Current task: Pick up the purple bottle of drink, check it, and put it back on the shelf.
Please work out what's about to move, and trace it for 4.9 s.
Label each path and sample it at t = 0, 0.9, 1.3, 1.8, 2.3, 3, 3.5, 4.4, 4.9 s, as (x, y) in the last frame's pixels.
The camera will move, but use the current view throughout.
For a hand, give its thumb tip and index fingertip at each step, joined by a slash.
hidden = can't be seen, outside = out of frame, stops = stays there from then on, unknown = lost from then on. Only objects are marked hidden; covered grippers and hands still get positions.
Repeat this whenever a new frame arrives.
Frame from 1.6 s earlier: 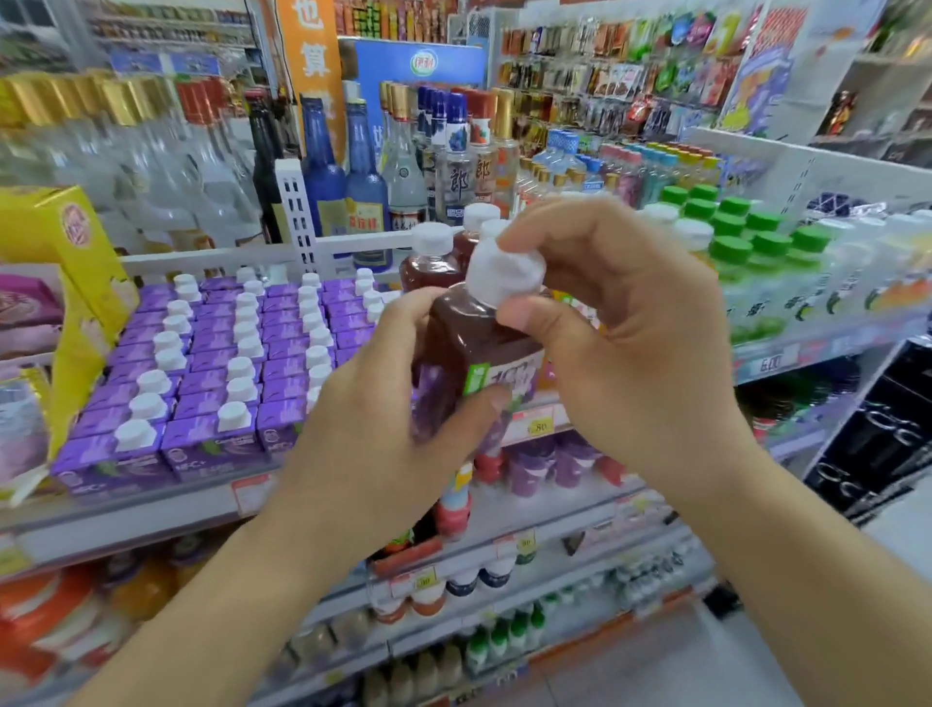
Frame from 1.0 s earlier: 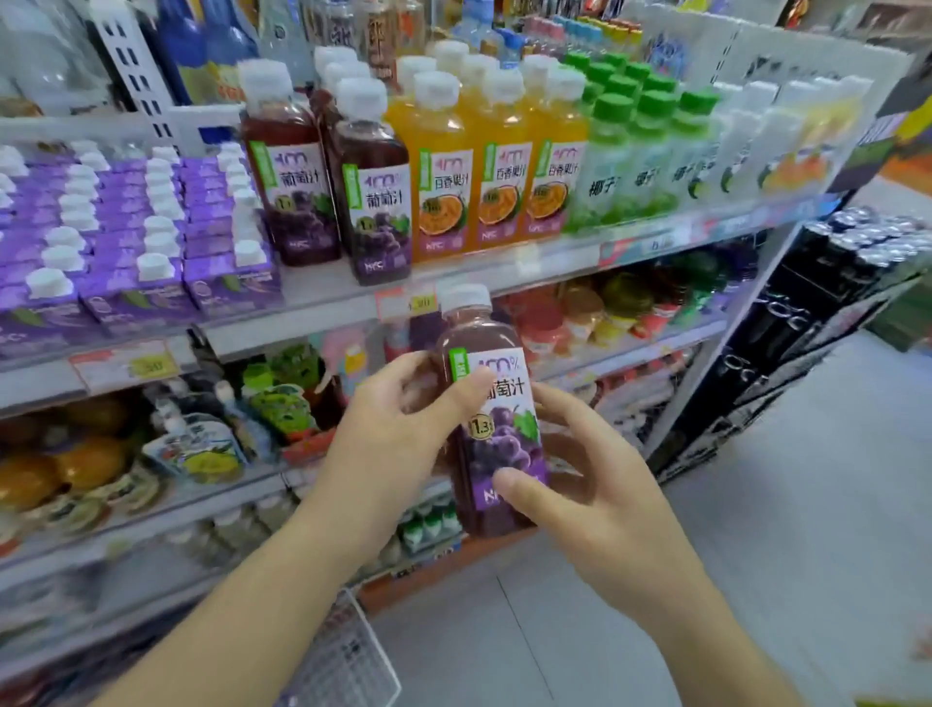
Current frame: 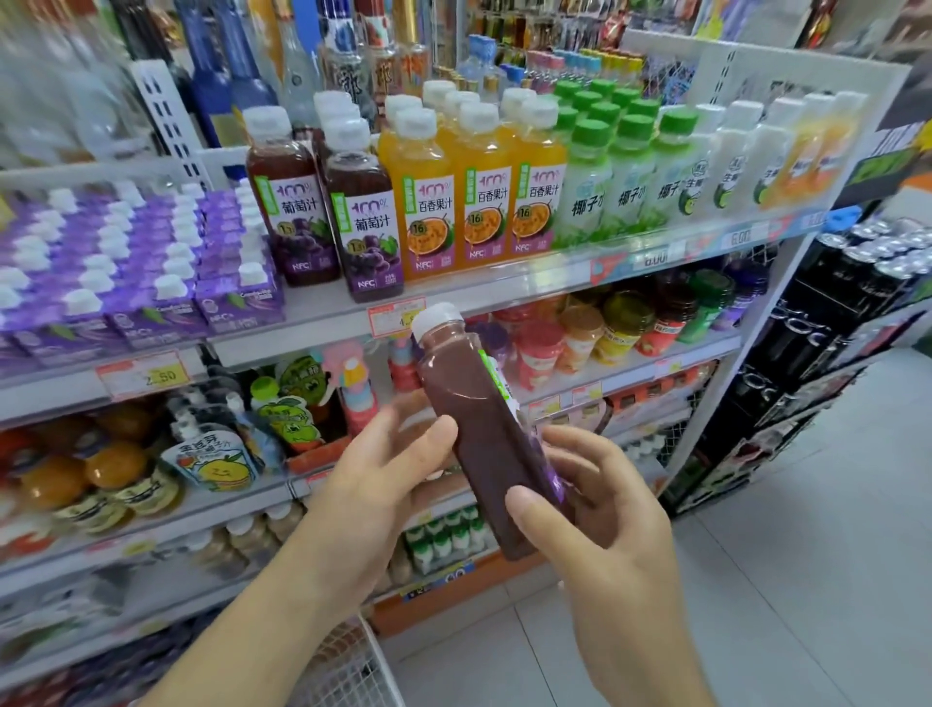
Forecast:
purple grape juice bottle: (492, 434) (464, 417) (486, 399) (449, 412) (444, 436) (348, 316) (287, 205) (295, 226) (295, 226)
purple grape juice bottle: (290, 204) (290, 204) (290, 204) (290, 204) (290, 204) (290, 204) (290, 204) (290, 204) (264, 149)
left hand: (454, 416)/(461, 397) (452, 394)/(429, 388) (452, 421)/(444, 380) (438, 372)/(445, 386) (437, 363)/(465, 406) (337, 345)/(323, 286) (290, 230)/(254, 175) (234, 123)/(237, 102) (192, 78)/(199, 59)
right hand: (507, 501)/(532, 441) (458, 536)/(491, 430) (504, 512)/(511, 431) (516, 508)/(518, 397) (498, 467)/(489, 384) (388, 394)/(386, 319) (355, 280)/(351, 215) (334, 292)/(323, 232) (335, 288)/(323, 228)

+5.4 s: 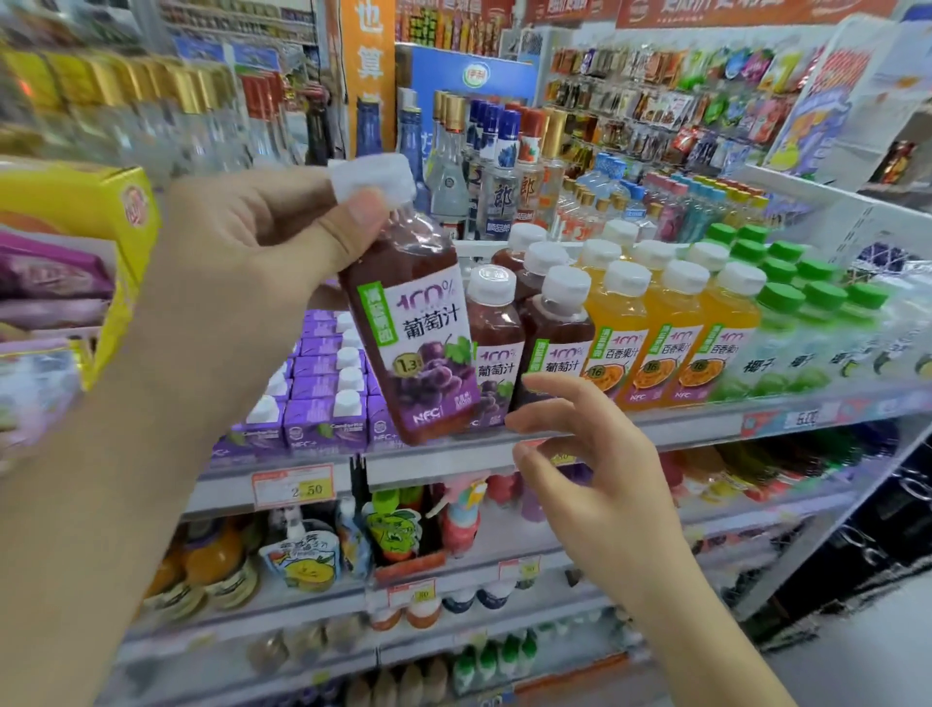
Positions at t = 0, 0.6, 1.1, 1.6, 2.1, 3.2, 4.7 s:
purple grape juice bottle: (411, 313) (594, 503) (673, 581) (704, 611) (680, 576) (696, 595) (522, 498)
left hand: (390, 196)/(393, 209) (606, 428)/(599, 432) (732, 591)/(706, 531) (792, 650)/(747, 597) (702, 602)/(704, 579) (726, 602)/(701, 570) (535, 497)/(503, 424)
right hand: (520, 448)/(523, 388) (629, 652)/(654, 518) outside/(783, 617) outside/(814, 663) outside/(730, 664) outside/(796, 636) (572, 594)/(569, 520)

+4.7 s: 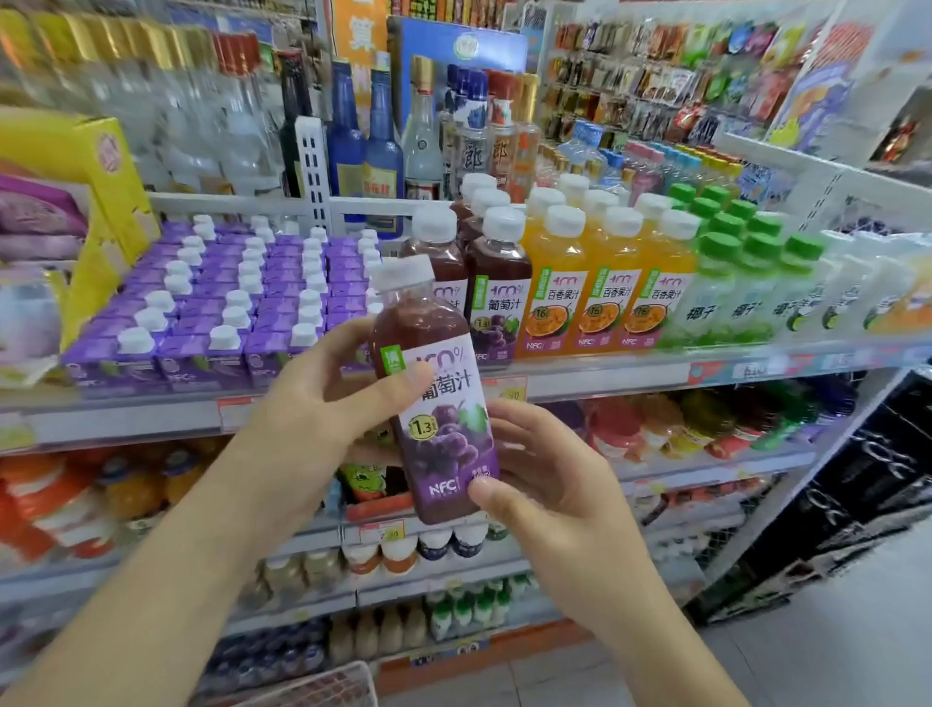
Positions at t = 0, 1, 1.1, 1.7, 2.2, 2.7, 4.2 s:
purple grape juice bottle: (435, 396) (409, 247) (412, 247) (419, 219) stops
purple grape juice bottle: (498, 292) (498, 292) (498, 292) (498, 292) (525, 302) (560, 423) (520, 465)
left hand: (426, 376)/(417, 329) (420, 222)/(429, 230) (413, 217)/(429, 232) (432, 251)/(426, 180) (458, 256)/(461, 187) (570, 392)/(571, 381) (561, 449)/(542, 424)
right hand: (478, 479)/(477, 416) (453, 337)/(449, 274) (454, 337)/(450, 275) (492, 261)/(504, 215) (539, 230)/(571, 200) (625, 362)/(617, 334) (602, 522)/(579, 480)

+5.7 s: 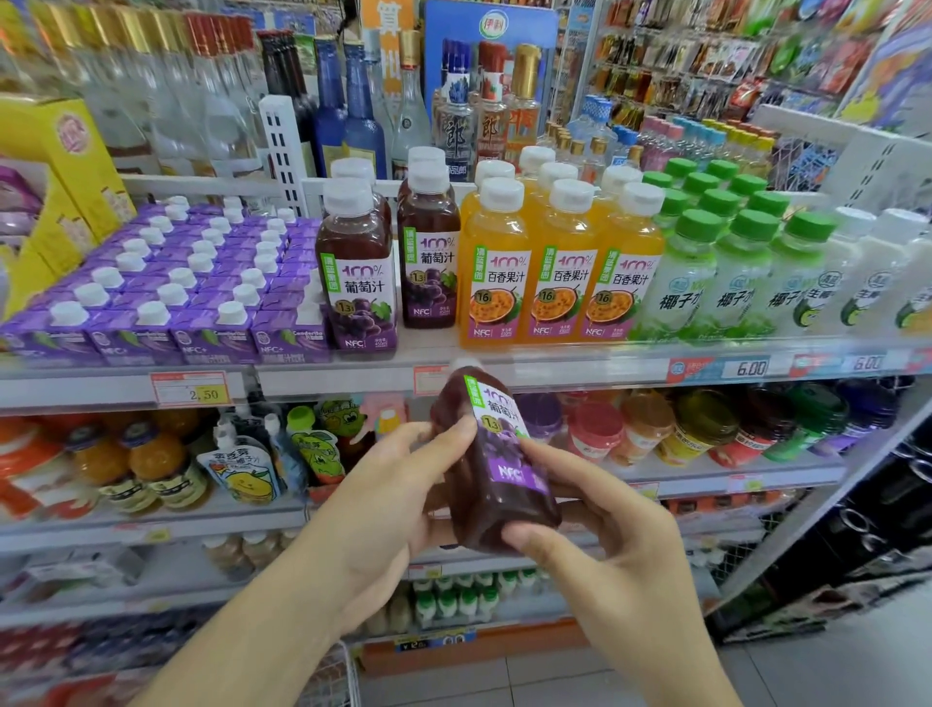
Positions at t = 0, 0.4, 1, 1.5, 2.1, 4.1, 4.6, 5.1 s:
purple grape juice bottle: (492, 458) (497, 473) (459, 454) (439, 339) (427, 263) stops
purple grape juice bottle: (430, 251) (430, 251) (430, 251) (430, 251) (430, 251) hidden (552, 426) (558, 463)
left hand: (474, 428)/(485, 437) (465, 422)/(495, 449) (449, 461)/(449, 423) (419, 393)/(422, 305) (349, 256)/(336, 177) unknown
right hand: (507, 534)/(524, 450) (555, 463)/(525, 434) (515, 444)/(508, 412) (465, 280)/(447, 233) (418, 202)/(415, 160) unknown

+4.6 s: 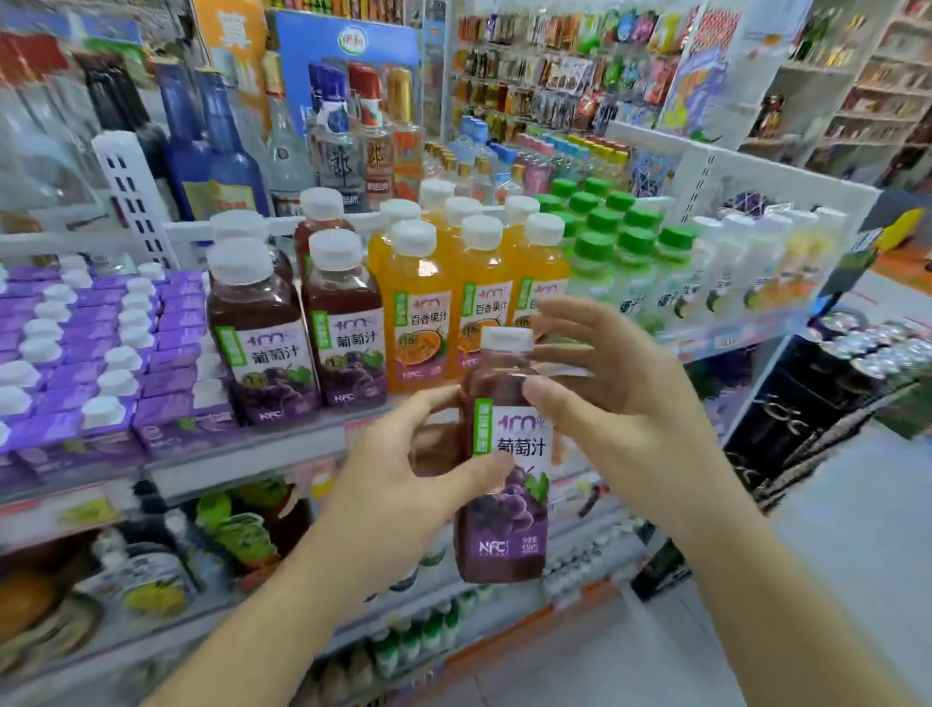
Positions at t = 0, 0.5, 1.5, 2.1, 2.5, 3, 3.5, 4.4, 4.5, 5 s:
purple grape juice bottle: (504, 464) (515, 498) (546, 476) (518, 479) (537, 457) (517, 457) (557, 482) (480, 412) (459, 393) (375, 138)
left hand: (509, 462)/(492, 398) (522, 460)/(524, 467) (559, 484)/(555, 439) (525, 453)/(521, 429) (546, 431)/(558, 410) (548, 455)/(531, 426) (516, 440)/(560, 460) (471, 488)/(487, 335) (461, 462)/(467, 299) (254, 248)/(232, 160)
right hand: (526, 382)/(531, 322) (541, 621)/(562, 449) (584, 580)/(622, 465) (571, 566)/(561, 520) (569, 574)/(601, 498) (603, 590)/(628, 472) (691, 518)/(668, 467) (550, 359)/(533, 289) (524, 326)/(508, 271) (449, 15)/outside

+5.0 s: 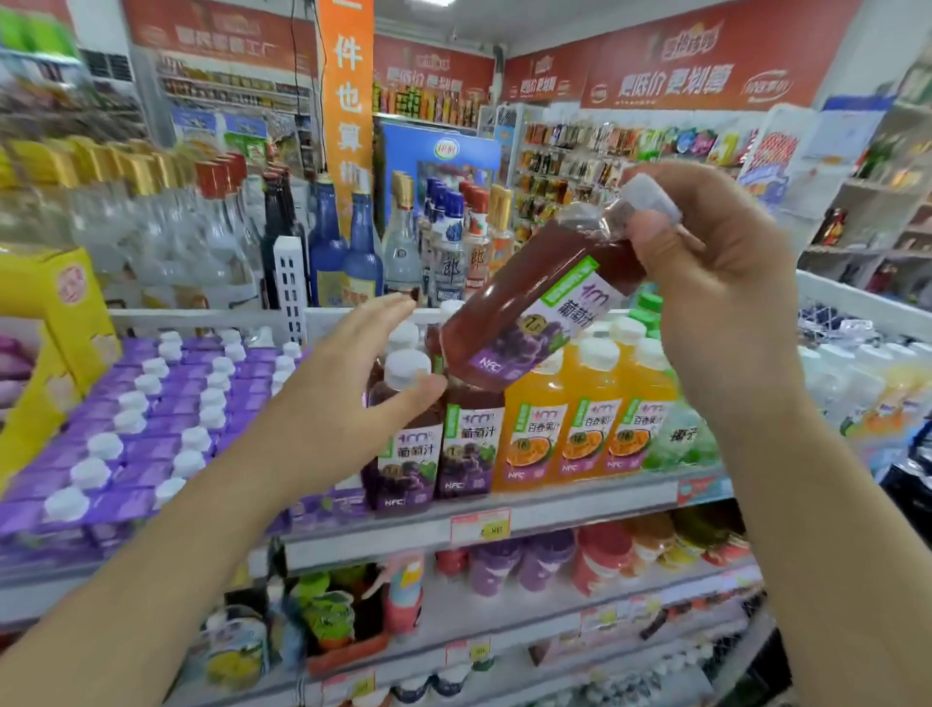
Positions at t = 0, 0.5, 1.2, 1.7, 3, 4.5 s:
purple grape juice bottle: (550, 296) (492, 285) (454, 354) stops
purple grape juice bottle: (451, 316) (451, 316) (451, 316) (445, 339) (618, 381) (673, 651)
left hand: (446, 377)/(422, 296) (434, 398)/(415, 315) (430, 401)/(415, 324) (446, 384)/(432, 313) (639, 447)/(621, 362) (687, 619)/(721, 654)
right hand: (635, 224)/(623, 200) (538, 218)/(535, 196) (484, 289)/(471, 295) (449, 304)/(443, 291) (713, 238)/(688, 225) (792, 666)/(735, 605)

